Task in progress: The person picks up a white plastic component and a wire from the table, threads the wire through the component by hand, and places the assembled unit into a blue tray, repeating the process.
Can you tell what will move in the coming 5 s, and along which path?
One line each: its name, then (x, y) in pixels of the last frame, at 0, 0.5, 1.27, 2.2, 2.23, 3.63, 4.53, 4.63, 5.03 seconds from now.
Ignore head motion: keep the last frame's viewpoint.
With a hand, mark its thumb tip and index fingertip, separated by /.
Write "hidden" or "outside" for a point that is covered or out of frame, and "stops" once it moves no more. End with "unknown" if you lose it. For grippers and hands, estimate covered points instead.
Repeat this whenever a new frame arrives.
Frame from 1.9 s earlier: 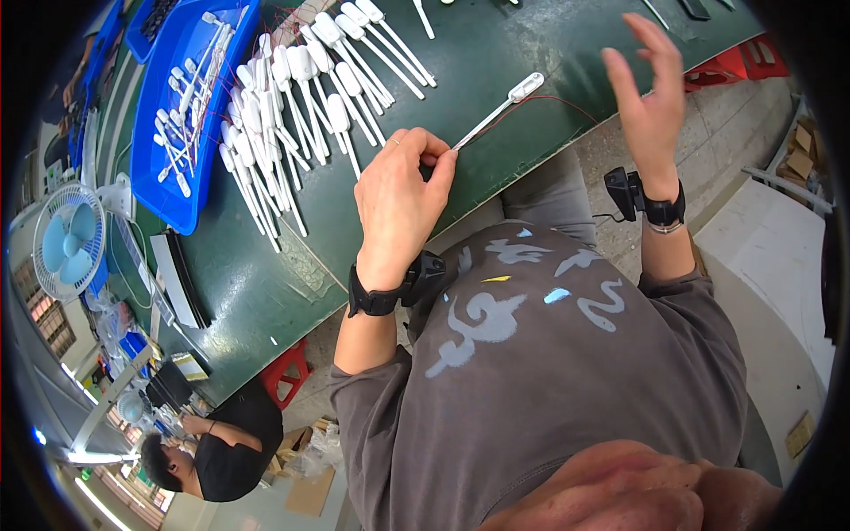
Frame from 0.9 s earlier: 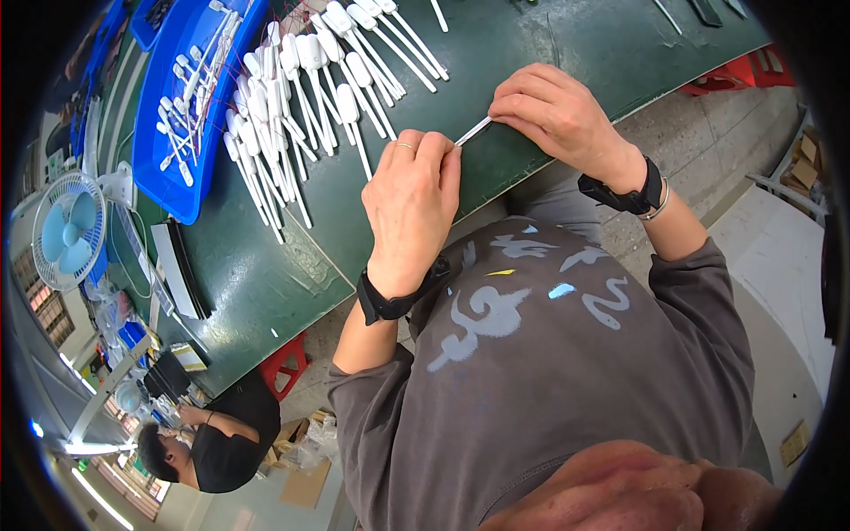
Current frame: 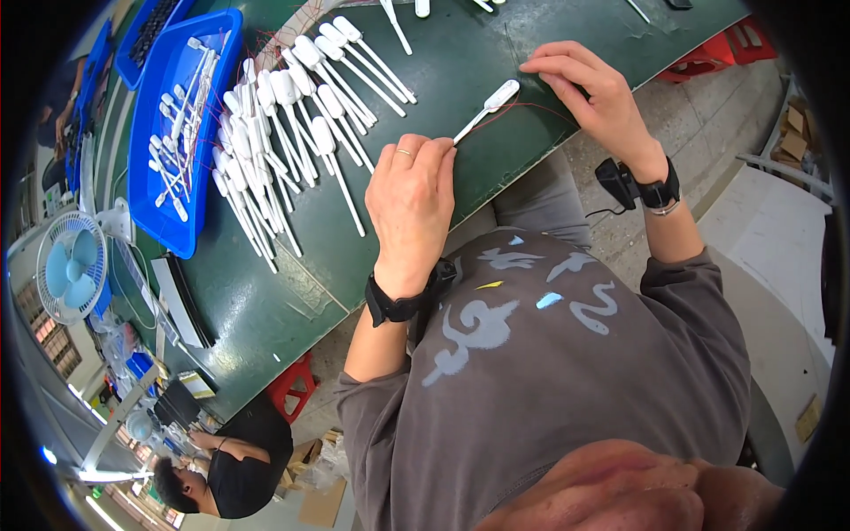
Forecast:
white plastic stem with oval head: (486, 112) (485, 111) (479, 116) (476, 120) (476, 121) (510, 115) (469, 113) (463, 107) (463, 109)
thin red and black wire: (538, 105) (530, 106) hidden hidden hidden hidden hidden (478, 119) (506, 99)
left hand: (447, 154)/(446, 148) (446, 154)/(445, 147) (447, 155)/(445, 148) (429, 171)/(425, 162) (429, 173)/(426, 163) (483, 132)/(488, 119) (456, 124)/(461, 111) (451, 124)/(457, 112) (451, 123)/(458, 118)
right hand: (548, 79)/(533, 68) (544, 85)/(539, 76) (507, 109)/(506, 100) unknown

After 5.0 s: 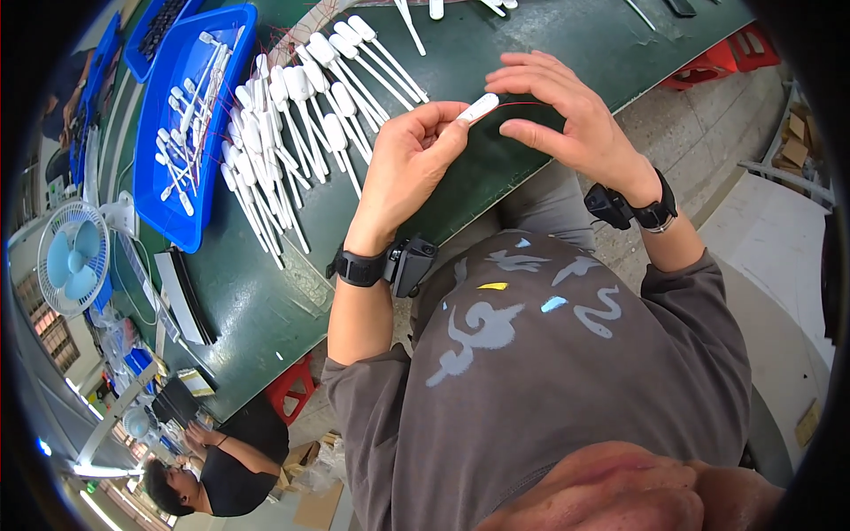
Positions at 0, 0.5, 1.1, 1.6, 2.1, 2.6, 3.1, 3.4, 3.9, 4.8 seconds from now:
white plastic stem with oval head: (475, 110) (473, 118) (468, 126) (471, 130) (465, 133) (467, 134) (475, 124) (470, 123) (463, 128) (462, 130)
thin red and black wire: (518, 102) (501, 111) (498, 118) (497, 120) (489, 122) (490, 123) hidden hidden hidden hidden
left hand: (464, 124)/(471, 120) (469, 128)/(469, 124) (474, 135)/(464, 133) (474, 141)/(468, 139) (474, 140)/(477, 130) (475, 139)/(476, 134) (476, 131)/(479, 131) (473, 129)/(477, 130) (475, 135)/(473, 135) (473, 137)/(469, 132)
right hand: (515, 115)/(505, 87) (518, 112)/(512, 102) (517, 122)/(509, 113) (511, 120)/(510, 113) (507, 123)/(500, 118) (507, 124)/(500, 119) (504, 117)/(497, 111) (504, 118)/(498, 112) (502, 120)/(496, 114) (493, 121)/(493, 113)

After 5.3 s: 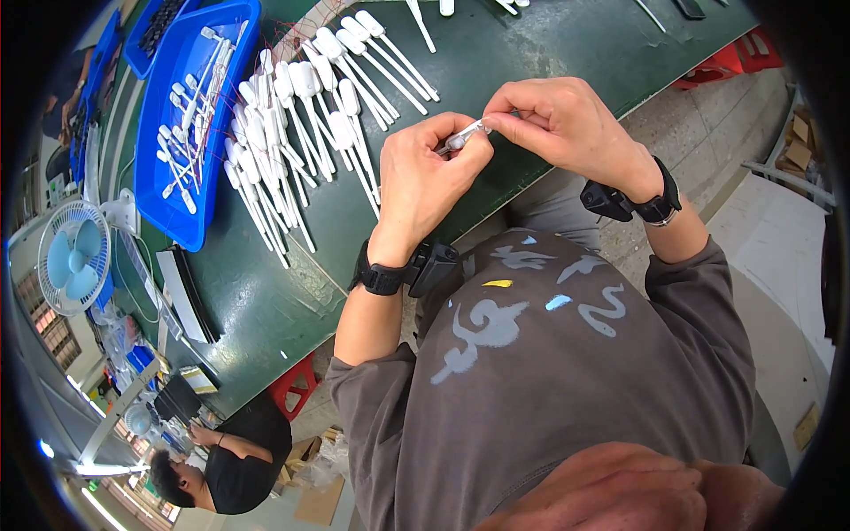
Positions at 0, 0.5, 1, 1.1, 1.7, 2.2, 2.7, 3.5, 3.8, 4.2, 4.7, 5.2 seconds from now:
white plastic stem with oval head: (465, 134) (464, 126) (466, 123) (465, 124) (469, 128) (471, 116) (469, 101) (467, 110) (475, 117) (481, 118) (457, 104) (461, 107)
thin red and black wire: hidden hidden hidden hidden (480, 132) (490, 115) (499, 100) (489, 110) (489, 119) (491, 106) (493, 90) (491, 92)
left hand: (479, 135)/(474, 136) (475, 131)/(471, 134) (478, 129)/(471, 131) (478, 130)/(471, 131) (448, 113)/(445, 112) (435, 142)/(432, 123) (403, 140)/(400, 126) (409, 146)/(404, 131) (456, 134)/(442, 101) (485, 131)/(484, 116) (459, 117)/(462, 106) (462, 121)/(465, 109)
right hand: (500, 123)/(496, 115) (499, 118)/(493, 113) (498, 117)/(494, 121) (497, 120)/(495, 123) (503, 114)/(511, 118) (521, 93)/(530, 103) (537, 80)/(542, 90) (528, 86)/(537, 98) (521, 94)/(527, 105) (511, 102)/(510, 110) (540, 77)/(519, 69) (520, 80)/(499, 77)

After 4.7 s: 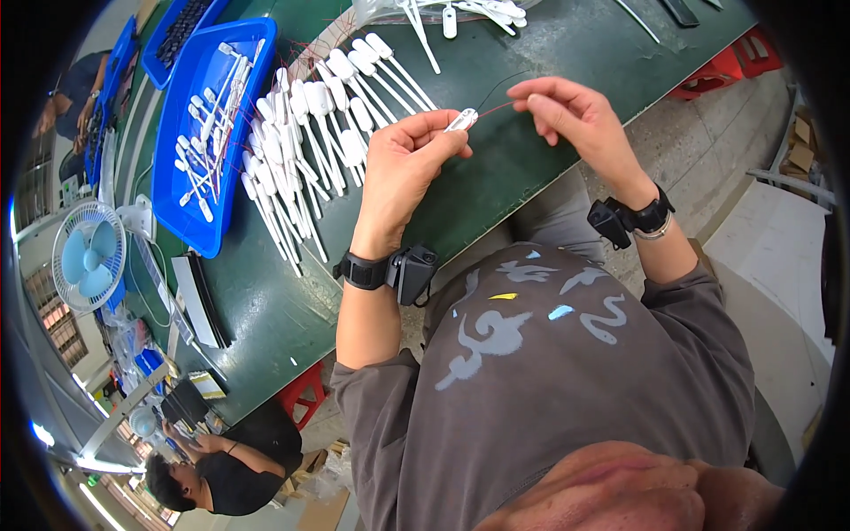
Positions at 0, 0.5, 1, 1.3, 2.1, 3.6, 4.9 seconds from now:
white plastic stem with oval head: (461, 122) (465, 124) (472, 128) (474, 128) (476, 126) (484, 135) (467, 127)
left hand: (462, 135)/(466, 124) (466, 138)/(469, 127) (472, 143)/(474, 130) (476, 145)/(476, 130) (476, 134)/(480, 127) (484, 142)/(491, 143) (473, 130)/(476, 140)
right hand: (538, 94)/(518, 87) (518, 97)/(499, 95) (513, 93)/(496, 97) (514, 93)/(497, 97) (518, 96)/(502, 96) (501, 118)/(499, 122) (523, 106)/(510, 91)

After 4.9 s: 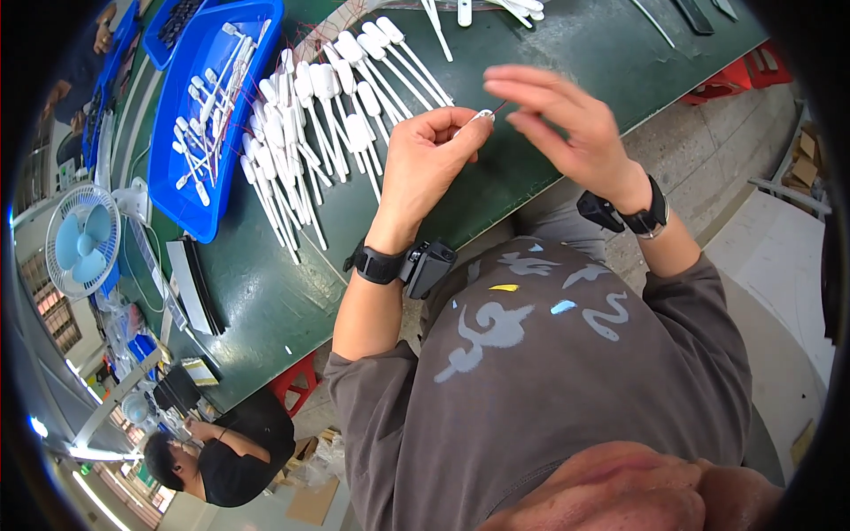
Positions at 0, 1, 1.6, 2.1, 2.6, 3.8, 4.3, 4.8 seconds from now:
white plastic stem with oval head: (481, 117) (481, 120) (484, 127) (482, 131) (478, 135) (476, 136) (453, 153) (465, 127)
thin red and black wire: (501, 106) hidden hidden hidden hidden hidden hidden (482, 129)
left hand: (488, 120)/(489, 131) (487, 128)/(482, 126) (486, 130)/(485, 116) (481, 143)/(476, 126) (483, 141)/(479, 123) (482, 145)/(474, 117) (456, 130)/(447, 108) (455, 143)/(445, 132)
right hand: (541, 100)/(530, 83) (507, 115)/(505, 117) (503, 119)/(506, 120) (502, 125)/(507, 124) unknown

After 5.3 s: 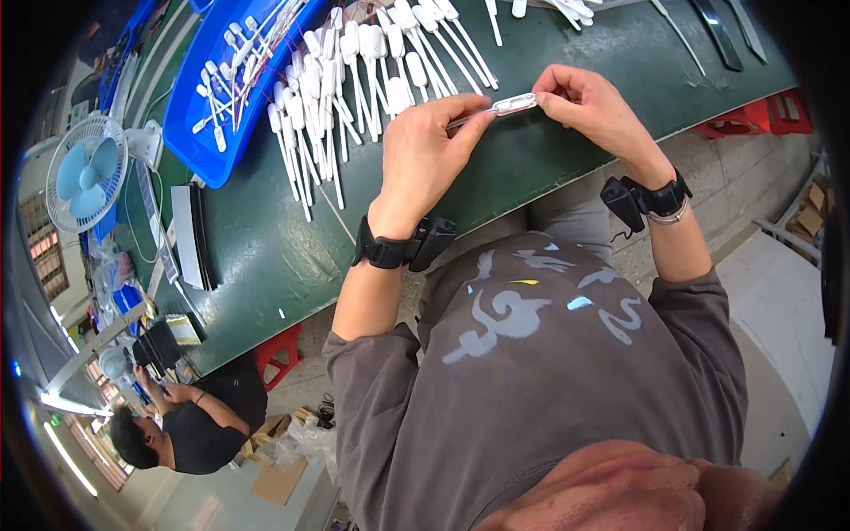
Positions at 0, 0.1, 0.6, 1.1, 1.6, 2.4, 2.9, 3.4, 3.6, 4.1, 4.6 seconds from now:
white plastic stem with oval head: (497, 109) (494, 105) (496, 96) (491, 101) (483, 98) (485, 89) (488, 101) (497, 106) (499, 108) (482, 105) (489, 105)
thin red and black wire: (515, 113) (517, 108) (516, 100) (512, 106) (505, 100) (509, 94) (509, 104) (499, 118) (507, 116) (506, 105) (510, 108)
left hand: (483, 118)/(476, 111) (478, 115)/(472, 104) (455, 112)/(452, 105) (452, 116)/(449, 105) (441, 113)/(413, 57) (403, 100)/(397, 67) (437, 101)/(445, 104) (468, 116)/(471, 119) (478, 120)/(478, 112) (399, 120)/(411, 111) (420, 131)/(429, 125)

